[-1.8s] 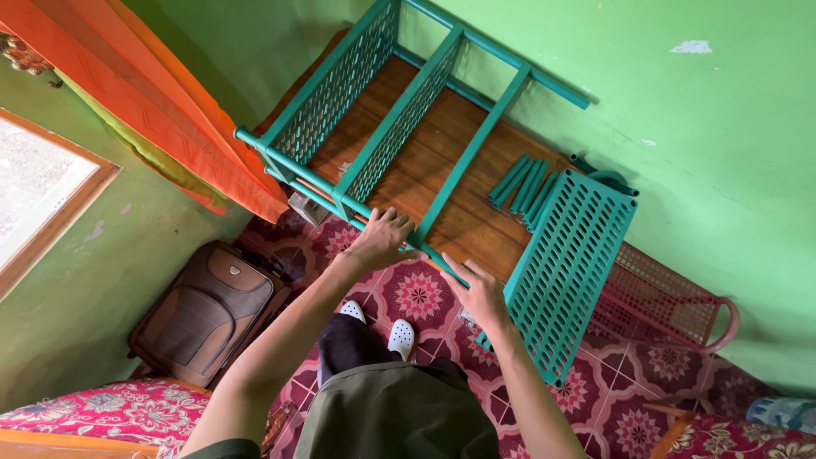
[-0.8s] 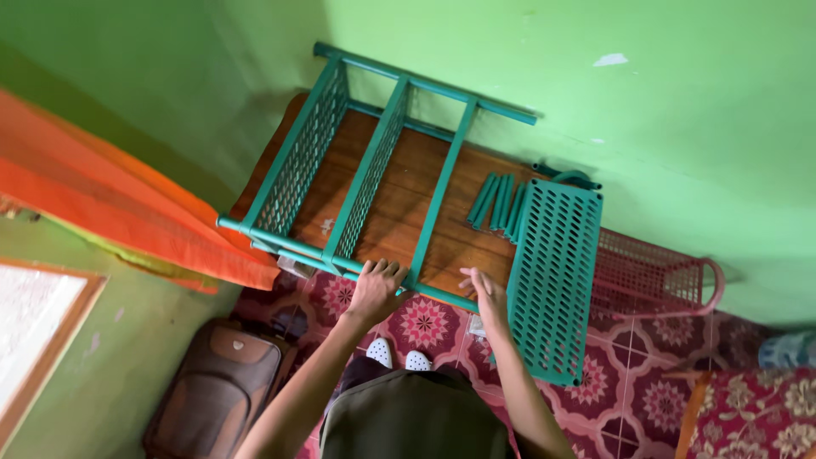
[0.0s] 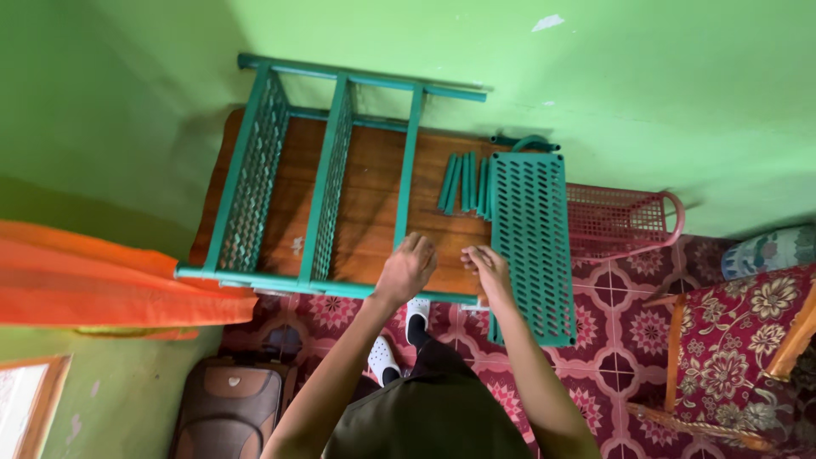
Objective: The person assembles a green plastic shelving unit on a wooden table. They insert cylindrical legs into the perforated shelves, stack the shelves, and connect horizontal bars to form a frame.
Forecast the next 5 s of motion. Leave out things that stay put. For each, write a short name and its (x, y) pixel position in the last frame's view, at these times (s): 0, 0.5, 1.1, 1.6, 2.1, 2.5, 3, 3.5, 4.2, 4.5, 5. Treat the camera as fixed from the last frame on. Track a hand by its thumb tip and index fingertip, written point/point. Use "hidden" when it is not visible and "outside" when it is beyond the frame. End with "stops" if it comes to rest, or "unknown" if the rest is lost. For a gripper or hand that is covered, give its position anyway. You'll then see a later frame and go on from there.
green plastic leg tube: (454, 185) (454, 185) (454, 185) (460, 184) (480, 210) (488, 270) (442, 317) (422, 301) stops
left hand: (434, 256)/(429, 250) (446, 216)/(436, 209) (447, 215)/(427, 206) (457, 216)/(447, 216) (451, 241)/(446, 237) (368, 298)/(365, 308) (396, 308)/(364, 278) (398, 302)/(371, 277) (395, 308)/(378, 287) (396, 309)/(378, 296) (387, 305)/(381, 293)
right hand: (472, 250)/(466, 253) (476, 222)/(469, 227) (471, 223)/(465, 227) (483, 220)/(478, 219) (477, 240)/(476, 229) (481, 284)/(472, 294) (438, 320)/(442, 333) (424, 307)/(436, 293) (421, 314)/(431, 307) (420, 313)/(428, 303) (415, 307)/(424, 299)

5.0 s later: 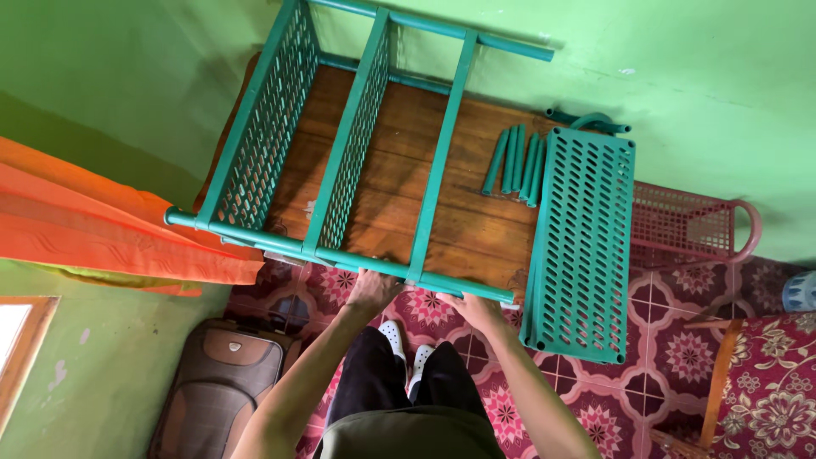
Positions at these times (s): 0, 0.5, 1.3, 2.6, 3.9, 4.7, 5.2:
green plastic shelving unit: (353, 138) (351, 142) (346, 165) (360, 271) (412, 107) (375, 100) (350, 155)
green plastic leg tube: (468, 288) (468, 288) (495, 297) (700, 333) (705, 44) outside outside
green plastic leg tube: (449, 293) (445, 288) (465, 325) outside (663, 206) (696, 127) (738, 59)
left hand: (406, 288)/(401, 274) (380, 286)/(363, 272) (333, 267)/(336, 260) (359, 331)/(317, 262) (387, 208)/(325, 164) (376, 186)/(376, 179) (358, 206)/(360, 196)
right hand: (438, 295)/(448, 288) (422, 293)/(442, 274) (418, 291)/(424, 292) (424, 384)/(446, 380) (480, 216)/(514, 199) (485, 210)/(509, 190) (469, 232)/(496, 218)

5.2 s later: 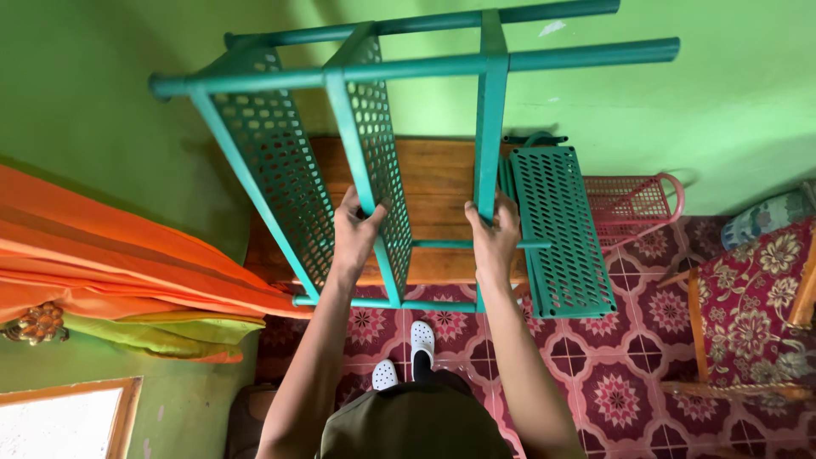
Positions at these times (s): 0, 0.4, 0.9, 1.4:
green plastic shelving unit: (372, 172) (386, 186) (392, 198) (380, 196)
green plastic leg tube: (558, 10) (556, 60) (516, 95) (479, 127)
green plastic leg tube: (594, 54) (582, 74) (530, 66) (488, 93)
left hand: (386, 205)/(386, 198) (396, 213)/(394, 189) (398, 192)/(389, 172) (386, 179)/(380, 166)
right hand: (468, 204)/(483, 190) (459, 231)/(493, 213) (470, 245)/(486, 215) (450, 226)/(461, 203)

